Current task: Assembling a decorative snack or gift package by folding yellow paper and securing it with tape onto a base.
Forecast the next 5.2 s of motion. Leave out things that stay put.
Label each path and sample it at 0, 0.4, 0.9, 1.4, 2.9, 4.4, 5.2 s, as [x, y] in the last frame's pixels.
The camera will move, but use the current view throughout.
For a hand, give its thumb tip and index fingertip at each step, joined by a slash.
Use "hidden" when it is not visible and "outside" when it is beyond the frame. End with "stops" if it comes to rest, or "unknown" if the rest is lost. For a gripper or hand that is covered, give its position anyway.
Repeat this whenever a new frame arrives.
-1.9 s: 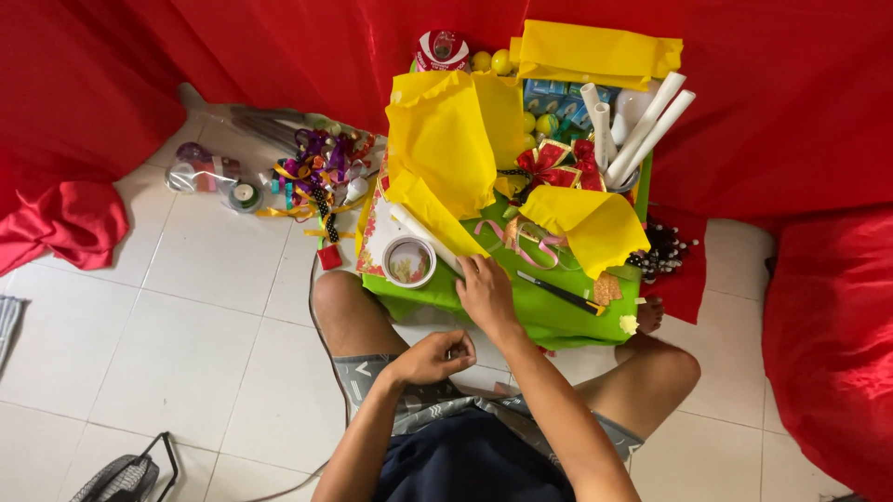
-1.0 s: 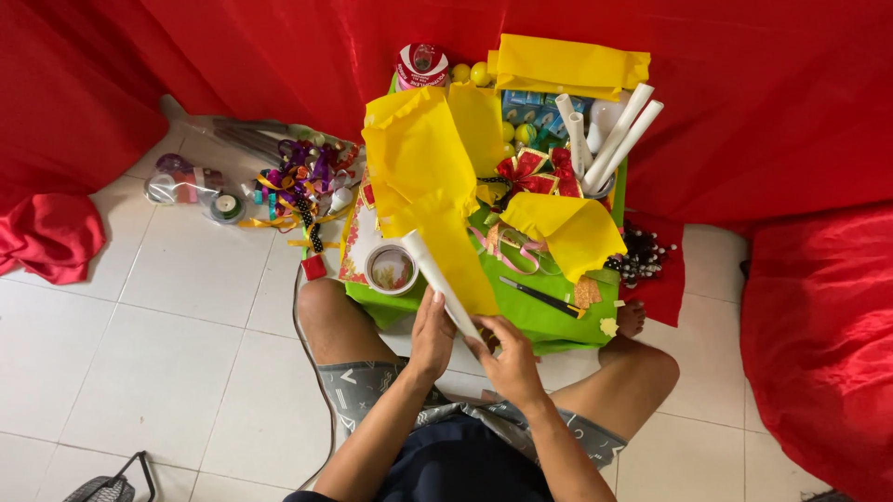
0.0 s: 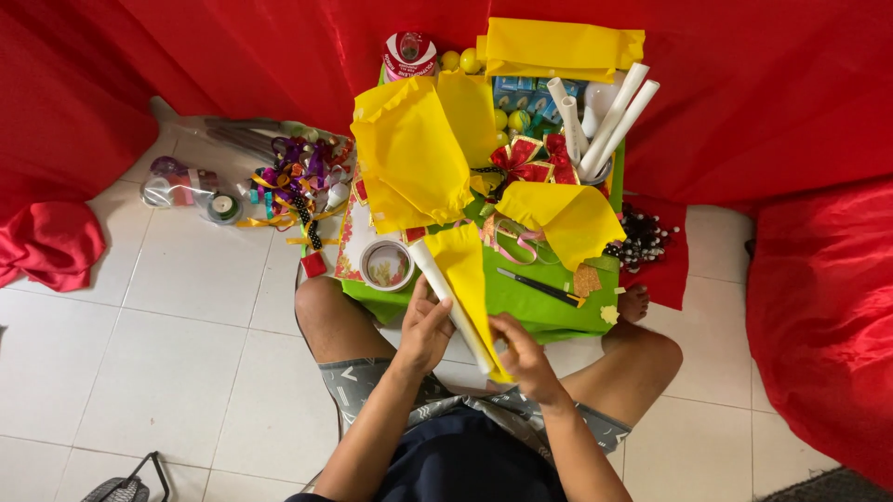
white tube: [452, 307] [477, 348] [472, 326] [457, 299] [457, 298] hidden hidden
narrow yellow paper strip: [466, 293] [504, 341] [486, 322] [456, 289] [453, 292] [451, 310] [451, 312]
left hand: [447, 299]/[437, 264] [479, 342]/[472, 286] [481, 324]/[466, 278] [464, 297]/[443, 272] [445, 287]/[425, 272] [458, 305]/[444, 294] [473, 311]/[462, 303]
right hand: [503, 351]/[480, 316] [547, 317]/[510, 296] [537, 316]/[505, 282] [462, 353]/[475, 298] [498, 340]/[503, 310] [524, 324]/[516, 315] [507, 331]/[509, 315]

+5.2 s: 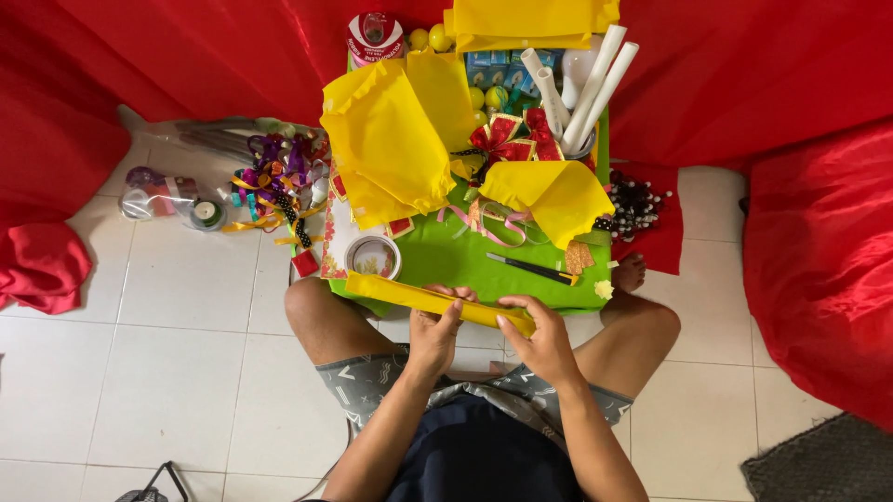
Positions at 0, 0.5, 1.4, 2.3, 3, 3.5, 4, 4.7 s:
narrow yellow paper strip: [440, 304] [437, 307] [436, 310] [434, 303] [422, 301] [424, 300] [424, 296] [461, 300]
left hand: [462, 301]/[450, 294] [467, 305]/[456, 298] [469, 314]/[457, 308] [476, 317]/[465, 303] [452, 317]/[442, 299] [459, 320]/[450, 302] [462, 314]/[448, 294] [487, 326]/[484, 291]
right hand: [497, 320]/[498, 302] [485, 314]/[481, 304] [490, 323]/[493, 312] [487, 319]/[482, 309] [505, 330]/[497, 322] [500, 323]/[489, 321] [501, 317]/[491, 312] [504, 330]/[495, 316]

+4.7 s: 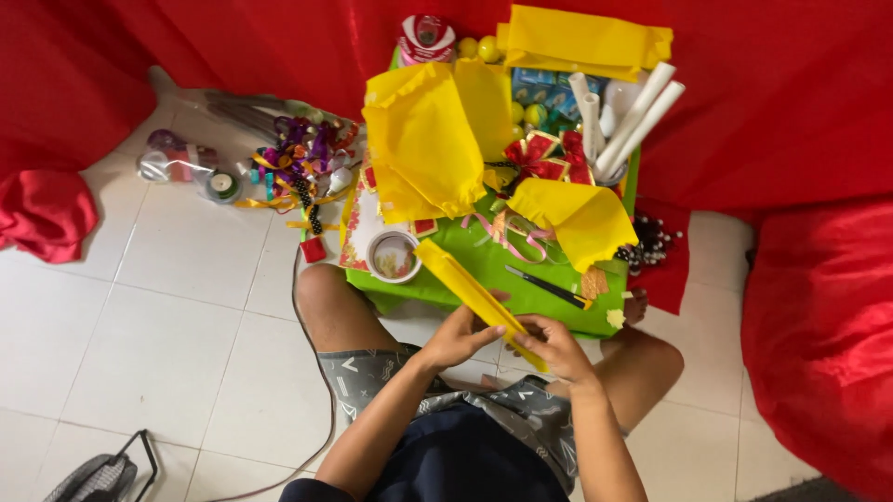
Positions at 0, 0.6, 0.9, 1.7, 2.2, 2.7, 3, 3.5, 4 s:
narrow yellow paper strip: [480, 303] [493, 282] [498, 270] [509, 272] stops
white tape roll: [393, 255] [394, 261] [431, 273] [510, 337] [493, 337] [493, 338] [500, 363] [500, 367] [501, 359]
left hand: [503, 332]/[503, 298] [408, 281]/[403, 279] [418, 297]/[421, 294] [495, 340]/[502, 316] [478, 337]/[487, 316] [480, 336]/[491, 316] [483, 340]/[498, 326] [487, 341]/[505, 332] [491, 332]/[510, 319]
right hand: [516, 339]/[509, 324] [526, 305]/[521, 291] [524, 301]/[526, 283] [510, 349]/[515, 322] [506, 357]/[507, 327] [517, 348]/[509, 336] [518, 350]/[515, 349] [522, 352]/[526, 334] [514, 335]/[511, 325]

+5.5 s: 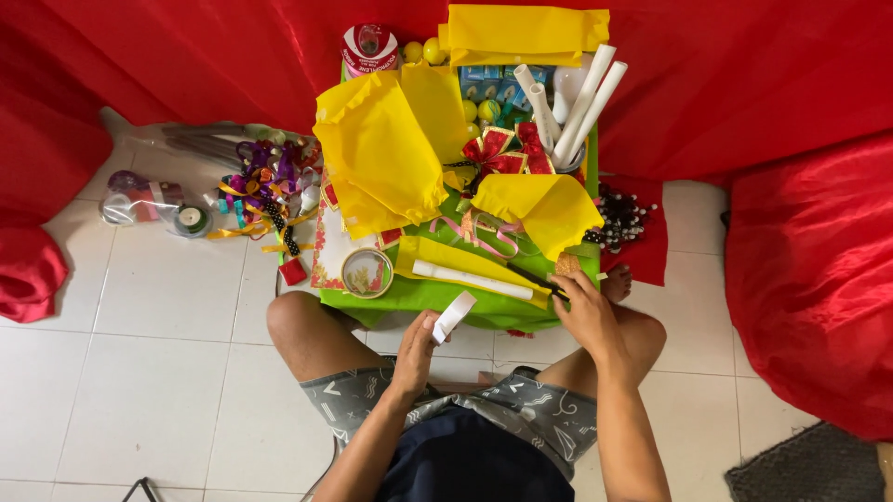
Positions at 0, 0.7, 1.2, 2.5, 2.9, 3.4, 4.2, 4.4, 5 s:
white tape roll: [452, 317] [459, 311] [451, 308] [434, 303] stops
black and yellow utility knife: [544, 283] [585, 270] [559, 294] [488, 345] [486, 349] [485, 345] stops
left hand: [429, 318]/[449, 330] [442, 314]/[452, 328] [434, 308]/[444, 315] [456, 344]/[450, 323] [456, 345]/[451, 325] [455, 344]/[450, 322] [454, 339]/[454, 316] [453, 338]/[451, 310] [452, 338]/[453, 309]
right hand: [555, 300]/[550, 281] [595, 305]/[594, 281] [564, 313]/[555, 296] [500, 355]/[497, 343] [495, 356]/[493, 342] [496, 353]/[490, 342] [488, 352]/[484, 339] stops

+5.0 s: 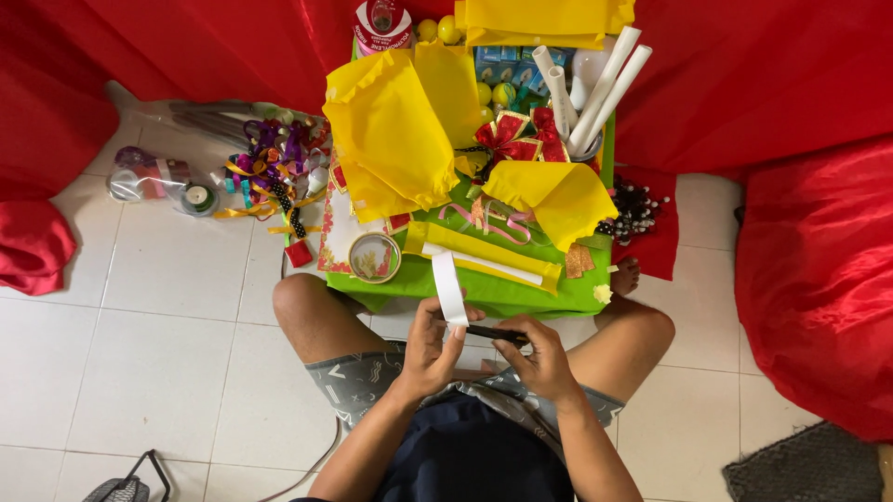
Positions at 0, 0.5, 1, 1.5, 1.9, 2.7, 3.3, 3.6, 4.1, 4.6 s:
white tape roll: [448, 289] [442, 288] [441, 289] [441, 288] [443, 286] [435, 283] [440, 283] [386, 256] [381, 262] [377, 257]
black and yellow utility knife: [491, 332] [487, 334] [490, 336] [493, 333] [491, 332] [489, 330] [527, 304] [581, 276] [575, 277] [570, 269]
small piece of white tape: hidden hidden hidden hidden [452, 322] [448, 319] [452, 319] [417, 286] [405, 275] [391, 261]
left hand: [461, 327]/[464, 297] [455, 326]/[455, 296] [456, 327]/[455, 295] [457, 327]/[456, 298] [458, 326]/[457, 298] [453, 322]/[450, 289] [460, 321]/[453, 293] [419, 292]/[396, 258] [409, 280]/[379, 237] [391, 267]/[369, 230]
right hand: [496, 340]/[492, 328] [495, 342]/[491, 331] [497, 342]/[495, 333] [500, 341]/[497, 328] [502, 340]/[496, 328] [500, 337]/[497, 325] [524, 317]/[528, 306] [581, 290]/[593, 284] [573, 292]/[582, 283] [555, 291]/[561, 280]

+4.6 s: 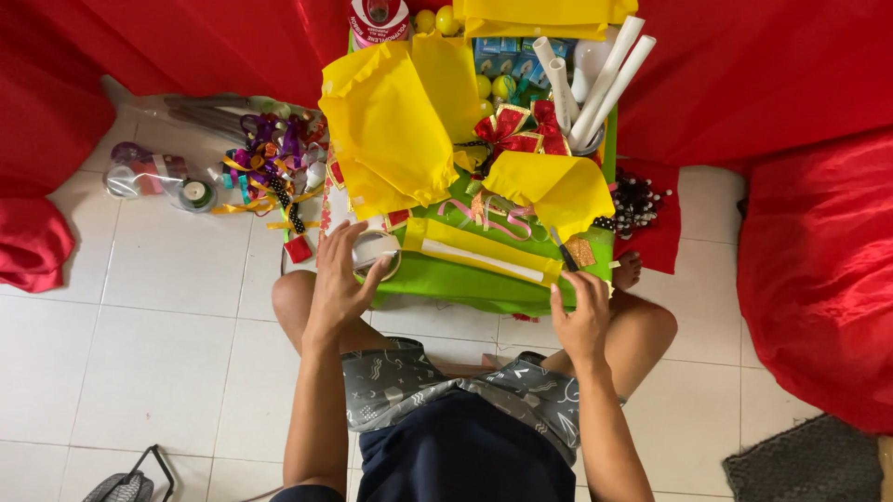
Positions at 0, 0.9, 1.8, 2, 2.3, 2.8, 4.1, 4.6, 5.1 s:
small piece of white tape: [388, 255] [472, 318] hidden hidden hidden hidden hidden hidden hidden
left hand: [388, 262]/[365, 225] [477, 324]/[477, 287] [461, 242]/[473, 230] [464, 244]/[475, 235] [465, 244]/[478, 240] [466, 244]/[480, 240] [480, 242]/[483, 239] stops
right hand: [555, 284]/[561, 273] [483, 321]/[475, 317] [491, 250]/[493, 249] [490, 248]/[495, 248] [490, 248]/[495, 248] [489, 247]/[495, 247] [491, 246]/[497, 246] [494, 249]/[500, 236] [486, 248]/[497, 238]

